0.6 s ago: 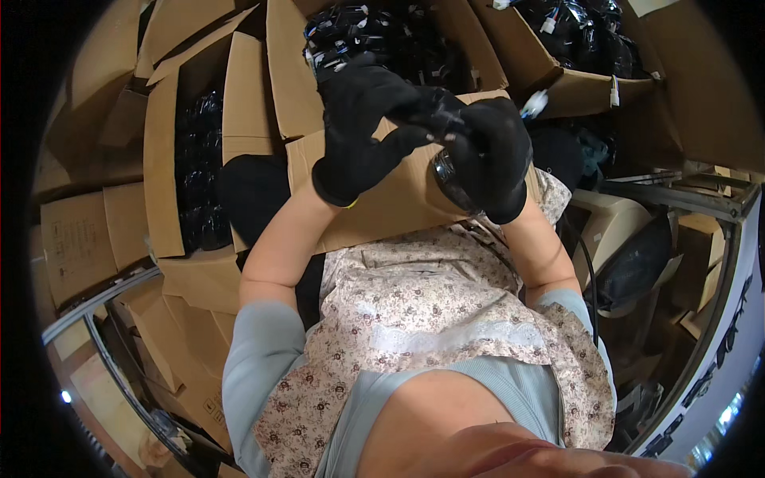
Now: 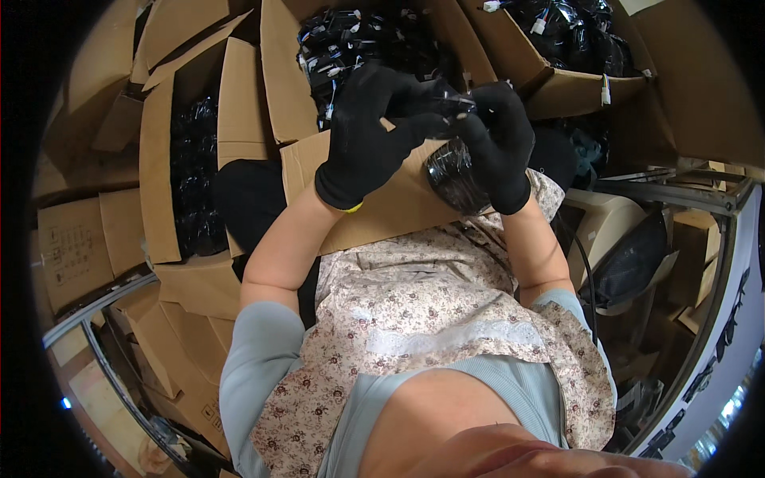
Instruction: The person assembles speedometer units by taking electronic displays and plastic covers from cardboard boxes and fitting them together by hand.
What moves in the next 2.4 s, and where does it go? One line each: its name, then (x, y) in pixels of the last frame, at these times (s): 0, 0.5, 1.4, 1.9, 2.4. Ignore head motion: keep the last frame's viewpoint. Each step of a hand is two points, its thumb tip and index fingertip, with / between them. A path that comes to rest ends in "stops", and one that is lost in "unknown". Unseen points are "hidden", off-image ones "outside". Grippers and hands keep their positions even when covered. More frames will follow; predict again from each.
black speedometer unit with wires and white connectors: (430, 105) (419, 81) (606, 20) (588, 39) (588, 39)
left hand: (437, 127)/(414, 97) (415, 135)/(411, 115) (368, 139)/(365, 122) (311, 144)/(309, 130) (235, 208)/(228, 211)
right hand: (452, 121)/(465, 103) (461, 134)/(458, 117) (616, 40)/(618, 32) (533, 74)/(538, 42) (471, 217)/(455, 153)

